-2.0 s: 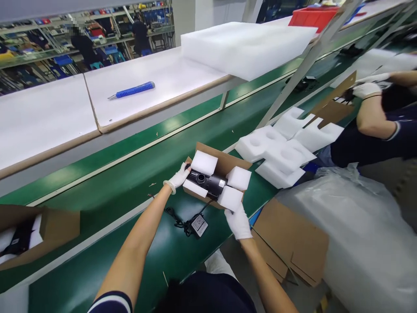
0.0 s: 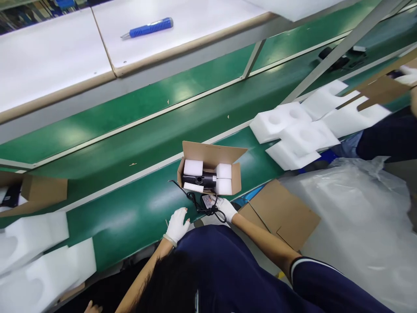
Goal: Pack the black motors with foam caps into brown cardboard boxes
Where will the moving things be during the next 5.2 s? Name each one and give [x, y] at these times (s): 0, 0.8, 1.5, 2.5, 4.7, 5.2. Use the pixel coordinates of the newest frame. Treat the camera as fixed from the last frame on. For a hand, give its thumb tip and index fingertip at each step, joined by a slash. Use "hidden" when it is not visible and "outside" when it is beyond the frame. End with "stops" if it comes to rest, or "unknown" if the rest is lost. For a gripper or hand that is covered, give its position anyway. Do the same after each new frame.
black power adapter with cable: [209, 203] [206, 227] [196, 205] [260, 227] [221, 158] [222, 159]
left hand: [186, 217]/[188, 208] [208, 225]/[207, 189] [202, 208]/[191, 182] [206, 209]/[223, 188] [211, 157]/[217, 151] [213, 161]/[214, 154]

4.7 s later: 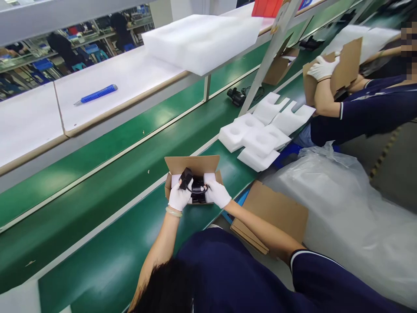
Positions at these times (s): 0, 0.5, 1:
black power adapter with cable: [186, 180] [188, 180] [200, 186]
left hand: [182, 179]/[186, 172] [185, 182]/[186, 175] [203, 189]/[199, 179]

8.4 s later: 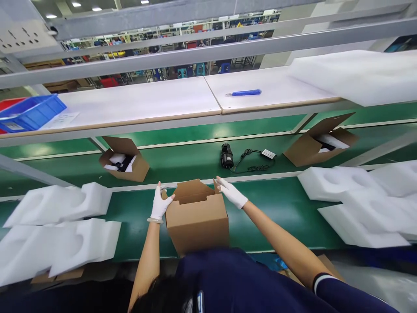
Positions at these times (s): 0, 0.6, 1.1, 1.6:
left hand: [173, 192]/[159, 179] [158, 184]/[165, 181] [184, 202]/[182, 188] [183, 214]/[186, 203]
right hand: [218, 184]/[215, 175] [188, 235]/[183, 211] [222, 186]/[223, 175] [213, 198]/[210, 187]

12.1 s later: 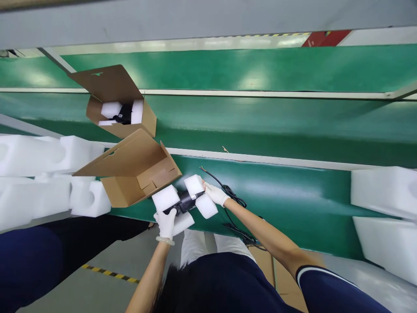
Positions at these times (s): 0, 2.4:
left hand: [173, 207]/[163, 205] [159, 209]/[159, 205]
right hand: [202, 185]/[199, 181] [205, 205]/[200, 194]

